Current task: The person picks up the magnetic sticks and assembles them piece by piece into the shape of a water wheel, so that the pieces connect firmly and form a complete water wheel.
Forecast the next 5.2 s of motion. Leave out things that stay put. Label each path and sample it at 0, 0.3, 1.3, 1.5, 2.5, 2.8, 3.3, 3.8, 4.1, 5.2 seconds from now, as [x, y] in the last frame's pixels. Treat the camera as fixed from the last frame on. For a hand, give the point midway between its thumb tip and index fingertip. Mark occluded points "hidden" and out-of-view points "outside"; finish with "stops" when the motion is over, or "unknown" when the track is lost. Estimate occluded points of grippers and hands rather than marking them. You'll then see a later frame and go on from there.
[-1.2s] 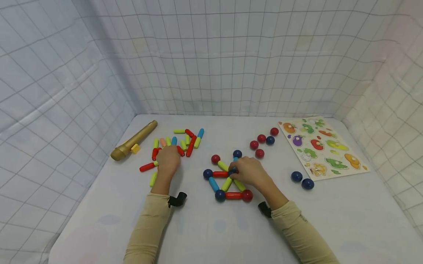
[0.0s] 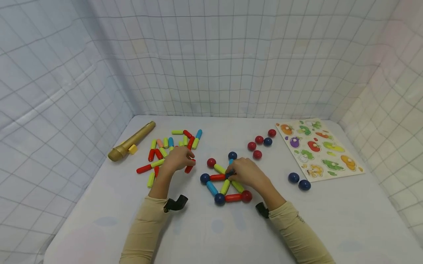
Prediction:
blue magnetic stick: [212, 188] [212, 189] [212, 188] [212, 189] [235, 195] stops
red magnetic stick: [190, 167] [195, 168] [210, 170] [210, 171] [213, 185] [213, 186] [214, 186] [212, 188] [211, 190] [212, 192]
lime green magnetic stick: [163, 171] [163, 171] [163, 171] [163, 171] [165, 175] [165, 176] [168, 177] [199, 170] [202, 170] [207, 172]
left hand: [187, 159] [199, 160] [208, 159] [207, 160] unknown

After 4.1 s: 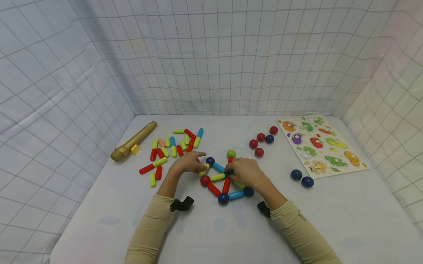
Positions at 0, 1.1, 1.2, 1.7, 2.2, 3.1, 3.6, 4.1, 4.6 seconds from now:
magnetic stick and ball wheel assembly: [229, 175] [229, 176] [229, 175] [229, 176] [226, 178] [223, 183] [224, 182] [224, 182] [228, 179]
red magnetic stick: [213, 189] [214, 190] [214, 190] [215, 190] [216, 196] [224, 205] [224, 204] [225, 205] [246, 195]
lime green magnetic stick: [204, 169] [208, 171] [209, 171] [209, 171] [206, 178] [204, 191] [204, 191] [205, 193] [224, 200]
red magnetic stick: [159, 173] [159, 173] [159, 173] [161, 169] [171, 167] [206, 167] [208, 169] [206, 174] [208, 184]
left hand: [200, 162] [200, 161] [191, 161] [153, 173] [165, 170] [200, 168] [203, 167] [205, 164] [169, 169]
right hand: [221, 176] [219, 177] [219, 177] [220, 176] [218, 177] [217, 182] [216, 183] [215, 183] [221, 179]

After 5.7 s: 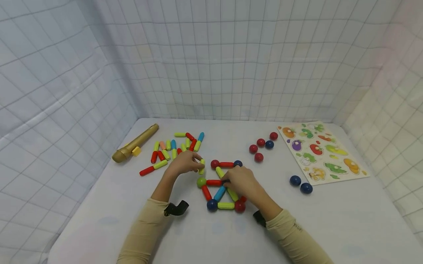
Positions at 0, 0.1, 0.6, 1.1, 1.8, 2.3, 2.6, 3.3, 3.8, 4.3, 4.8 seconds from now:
red magnetic stick: [243, 199] [243, 199] [243, 199] hidden hidden [246, 194] [246, 192] [249, 184] stops
lime green magnetic stick: [226, 205] [226, 206] [226, 206] [229, 205] [229, 205] [229, 205] [228, 205] [236, 201] stops
lime green magnetic stick: [202, 168] [203, 167] [206, 170] [206, 173] [208, 175] stops
red magnetic stick: [189, 151] [189, 151] [189, 151] [189, 151] [189, 151] [189, 151] [189, 151] [190, 149] [190, 153] [214, 158] [227, 170]
left hand: [197, 164] [198, 164] [201, 168] [202, 173] [203, 177] [206, 164] [207, 164] [186, 152] [183, 153] [209, 163] [223, 173]
right hand: [216, 183] [216, 184] [215, 183] [216, 183] [216, 184] [223, 181] [241, 181] [241, 173] stops

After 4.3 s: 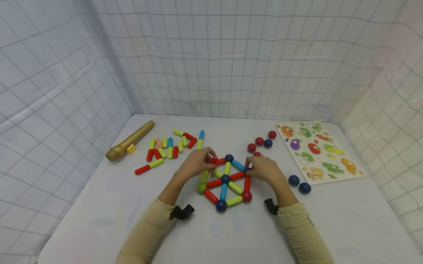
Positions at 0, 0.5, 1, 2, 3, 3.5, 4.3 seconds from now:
red magnetic stick: [212, 158] [225, 170] [227, 172] stops
dark blue magnetic ball: [293, 180] [293, 180] [276, 174] [238, 162] [229, 167] stops
lime green magnetic stick: [157, 163] [157, 163] [157, 163] [157, 163] [159, 161] [161, 160] [222, 172]
left hand: [207, 163] [221, 173] [207, 168] [203, 167] [155, 155] [153, 162] [203, 159]

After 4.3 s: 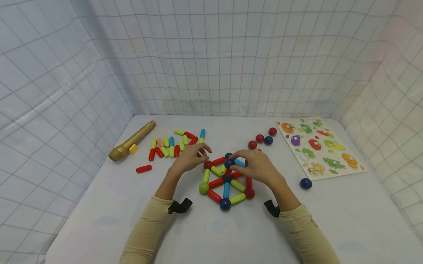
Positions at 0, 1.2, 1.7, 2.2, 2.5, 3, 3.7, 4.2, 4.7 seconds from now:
lime green magnetic stick: [222, 169] [218, 154] stops
red magnetic stick: [143, 169] [143, 169] [143, 169] [144, 168] [155, 176] [205, 158] stops
dark blue magnetic ball: [305, 183] [305, 183] [305, 183] [305, 183] [305, 183] [305, 183] [305, 183] [303, 184] [291, 172]
left hand: [204, 157] [211, 152] [208, 152] [140, 170] [149, 177] [200, 159] [204, 161] stops
right hand: [224, 164] [223, 164] [223, 165] [223, 166] [223, 166] [224, 166] [224, 167] [281, 173] [272, 168]

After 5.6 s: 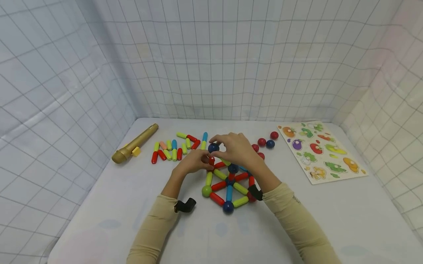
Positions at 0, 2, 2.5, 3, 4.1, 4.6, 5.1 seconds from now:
red magnetic stick: [252, 180] [250, 191] stops
lime green magnetic stick: [241, 202] [230, 202] stops
red magnetic stick: [217, 199] [211, 189] stops
lime green magnetic stick: [209, 179] [214, 169] stops
red magnetic stick: [211, 160] [222, 155] stops
dark blue magnetic ball: [213, 149] [223, 148] stops
red magnetic stick: [179, 154] hidden hidden [214, 159] [221, 164] stops
left hand: [206, 165] [182, 147] [175, 152] [208, 160] [181, 150] [170, 156] [174, 154]
right hand: [204, 149] [246, 180] stops

